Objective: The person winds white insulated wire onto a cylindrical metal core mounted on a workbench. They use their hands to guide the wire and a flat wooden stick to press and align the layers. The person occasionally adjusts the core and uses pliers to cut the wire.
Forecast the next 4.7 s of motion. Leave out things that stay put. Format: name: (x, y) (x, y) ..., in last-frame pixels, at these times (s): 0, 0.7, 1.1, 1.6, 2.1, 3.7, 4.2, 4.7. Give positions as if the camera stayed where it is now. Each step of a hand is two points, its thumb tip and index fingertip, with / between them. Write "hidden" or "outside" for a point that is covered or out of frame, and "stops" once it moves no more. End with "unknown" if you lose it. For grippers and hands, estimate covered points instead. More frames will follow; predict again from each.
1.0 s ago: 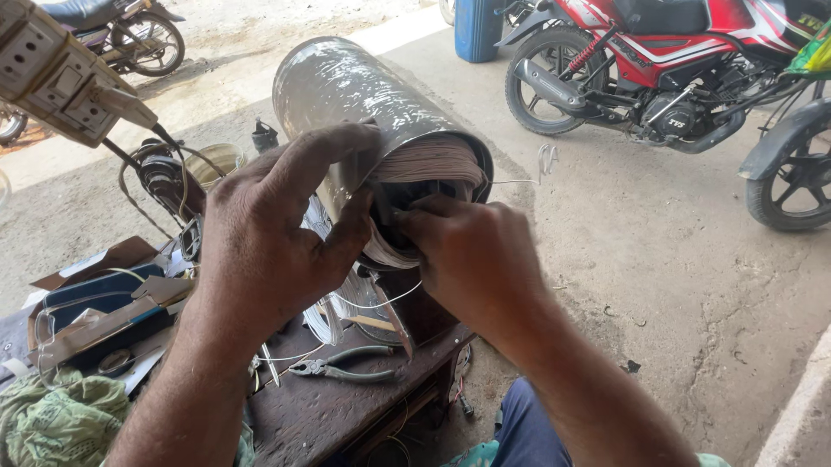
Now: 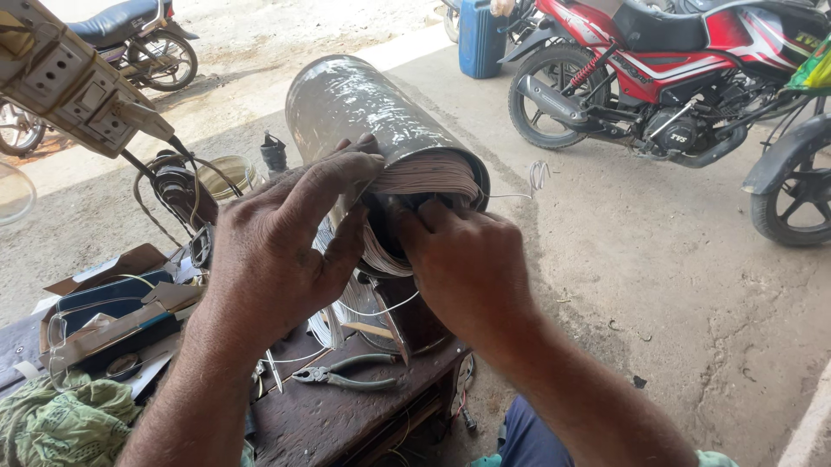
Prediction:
cylindrical metal motor core: (383, 153) (380, 152) (380, 159) (383, 162) (385, 160) (470, 214) (461, 214) (409, 243)
dark brown metal swivel cradle: (413, 315) (413, 315) (413, 315) (413, 315) (413, 315) (413, 315) (410, 309) (377, 333)
left hand: (362, 214)/(368, 163) (363, 217)/(357, 159) (235, 117)/(226, 91) (277, 56)/(312, 70) (269, 59)/(324, 74) unknown
right hand: (408, 231)/(401, 219) (420, 230)/(418, 231) (406, 254)/(416, 241) (467, 245)/(490, 210) (487, 249)/(489, 223) (554, 208)/(555, 201) (518, 197)/(530, 178) (445, 257)/(481, 219)

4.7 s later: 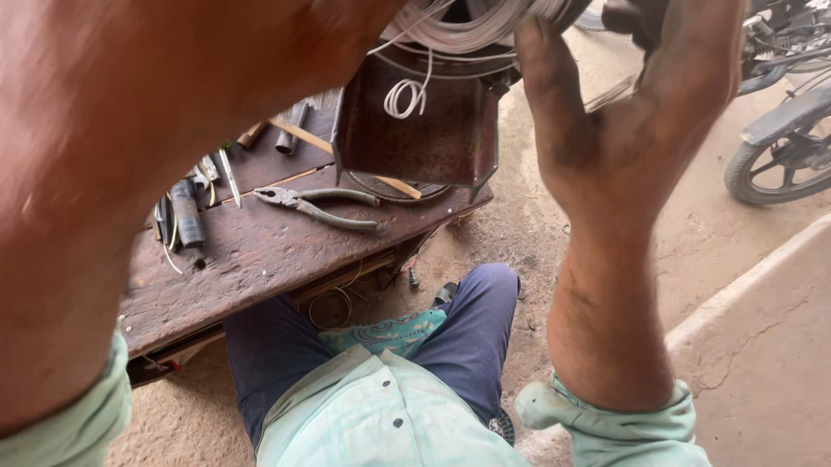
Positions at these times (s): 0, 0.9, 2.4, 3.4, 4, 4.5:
cylindrical metal motor core: (474, 23) outside outside stops
dark brown metal swivel cradle: (418, 130) (475, 97) (445, 31) stops
coil of white insulated wire: hidden (334, 80) (361, 114) (355, 213) (408, 240) (470, 226)
right hand: (541, 47)/outside (579, 85)/(582, 46) (415, 184)/(432, 189) (499, 205)/(483, 200) (509, 281)/(530, 245) (558, 246)/(558, 228)

